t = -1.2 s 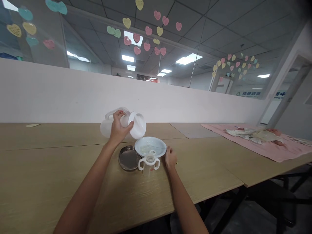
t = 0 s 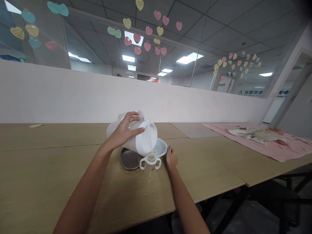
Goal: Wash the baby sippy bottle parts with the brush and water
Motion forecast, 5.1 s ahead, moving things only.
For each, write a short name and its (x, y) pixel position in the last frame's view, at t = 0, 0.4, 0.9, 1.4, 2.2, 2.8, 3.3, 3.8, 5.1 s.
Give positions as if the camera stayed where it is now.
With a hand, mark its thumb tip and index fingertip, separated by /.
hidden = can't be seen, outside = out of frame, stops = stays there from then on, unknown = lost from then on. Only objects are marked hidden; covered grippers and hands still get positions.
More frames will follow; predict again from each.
translucent plastic pitcher: (134, 135) (115, 133) (107, 138) stops
yellow sponge brush with green handle: hidden hidden hidden (171, 142) (163, 139) (157, 143) (162, 138) (165, 137) (167, 136)
clear silicone nipple: (145, 148) (145, 148) (145, 148) (145, 148) (144, 133) (148, 132) (143, 133) (147, 148) hidden
left hand: (143, 129)/(139, 116) (117, 116)/(106, 114) (96, 119)/(89, 124) (111, 116)/(103, 117) (141, 131)/(143, 129) (148, 130)/(148, 128) (143, 133)/(144, 131) (147, 149)/(148, 149) unknown
right hand: (170, 147)/(167, 151) (172, 146)/(167, 150) (175, 152)/(178, 149) (172, 153)/(172, 150) (169, 149)/(167, 155) (164, 150)/(166, 157) (168, 147)/(168, 154) (170, 146)/(169, 152) (172, 146)/(170, 151)

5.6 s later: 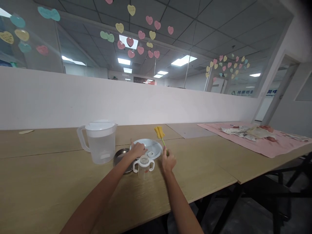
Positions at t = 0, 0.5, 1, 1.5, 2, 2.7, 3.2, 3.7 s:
yellow sponge brush with green handle: (161, 137) (160, 138) (155, 140) (156, 139) (156, 140) (156, 140) (153, 143) (149, 146)
thin straw with white weighted end: hidden (129, 141) (143, 130) (142, 131) (144, 135) (142, 134) (141, 137) (135, 132)
left hand: (149, 149)/(144, 154) (143, 142)/(144, 142) (139, 135)/(139, 131) (141, 131)/(144, 134) (145, 136)/(144, 135) (142, 130)/(142, 138) (143, 130)/(144, 131) (136, 125)/(138, 127)
right hand: (165, 147)/(164, 153) (164, 148)/(163, 152) (161, 149)/(161, 156) (161, 149)/(161, 156) (160, 150)/(161, 156) (161, 150)/(161, 157) (159, 151)/(160, 158) (157, 152)/(159, 159)

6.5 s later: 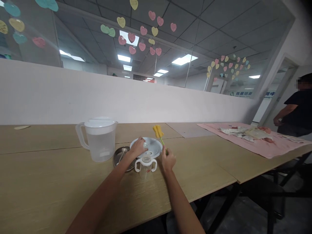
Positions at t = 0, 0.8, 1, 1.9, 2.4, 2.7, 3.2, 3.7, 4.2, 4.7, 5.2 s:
yellow sponge brush with green handle: (160, 137) (152, 143) stops
clear dome bottle cap: (143, 144) (144, 134) (147, 134) (146, 135) (147, 135) (148, 134) (147, 135) (147, 134) (147, 135) (149, 133) (147, 135)
left hand: (147, 148)/(146, 143) (148, 138)/(149, 128) (151, 136)/(150, 130) (148, 139)/(149, 130) (149, 140)/(150, 130) stops
right hand: (165, 147)/(163, 153) (159, 150)/(160, 158) (160, 150)/(161, 157) (160, 149)/(161, 158) (159, 150)/(160, 158) (161, 150)/(162, 159) (158, 149)/(159, 156) stops

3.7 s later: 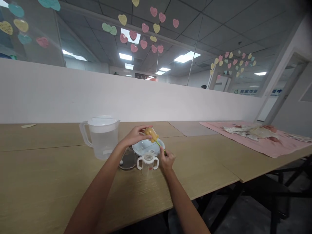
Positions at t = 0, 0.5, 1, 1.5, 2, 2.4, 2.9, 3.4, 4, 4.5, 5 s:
clear dome bottle cap: (149, 132) (148, 133) (150, 132) (148, 134) (149, 133) (150, 131) (149, 129) (145, 128) (134, 127) (131, 142) (129, 153)
left hand: (152, 137)/(152, 127) (152, 139)/(153, 129) (154, 137)/(154, 127) (152, 139)/(153, 128) (152, 139)/(153, 128) (152, 136)/(152, 126) (150, 134)/(150, 123) (147, 133)/(147, 123) (137, 130)/(138, 122) unknown

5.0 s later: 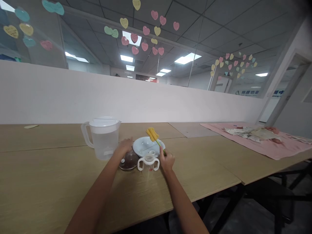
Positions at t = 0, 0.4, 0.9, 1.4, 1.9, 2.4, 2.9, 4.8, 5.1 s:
white screw collar ring: (152, 153) (152, 153) (152, 153) (152, 153) (152, 153) (152, 153) (152, 153) hidden (147, 143)
clear silicone nipple: hidden hidden (143, 141) (143, 136) (145, 132) (148, 133) (149, 133) hidden (133, 160)
left hand: (135, 148)/(136, 138) (143, 147)/(144, 150) (142, 145)/(144, 143) (144, 133)/(144, 127) (147, 130)/(146, 126) (151, 132)/(151, 126) (152, 129)/(151, 121) unknown

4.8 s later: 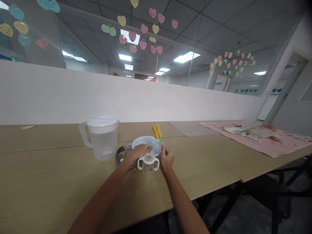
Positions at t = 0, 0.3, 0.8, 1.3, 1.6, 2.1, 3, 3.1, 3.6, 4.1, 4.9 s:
yellow sponge brush with green handle: (160, 138) (160, 138) (152, 143) (151, 144) (149, 144) (151, 143) (157, 140) (157, 140) (157, 140) (159, 138) (150, 143)
clear sippy bottle with white handles: (148, 164) (148, 164) (148, 164) (148, 164) (148, 164) (148, 164) (148, 164) (148, 164) (148, 164) (149, 167) (134, 133)
white screw collar ring: hidden (146, 143) (149, 132) (145, 129) (143, 130) (143, 133) (131, 156) (132, 158) (132, 160) stops
right hand: (163, 147)/(161, 154) (163, 147)/(161, 154) (157, 149)/(159, 156) (157, 150)/(159, 156) (157, 150)/(159, 157) (157, 150)/(160, 157) (161, 148)/(161, 155) (162, 148)/(161, 156) (161, 148)/(161, 156) (163, 148)/(162, 154) (156, 150)/(160, 157)

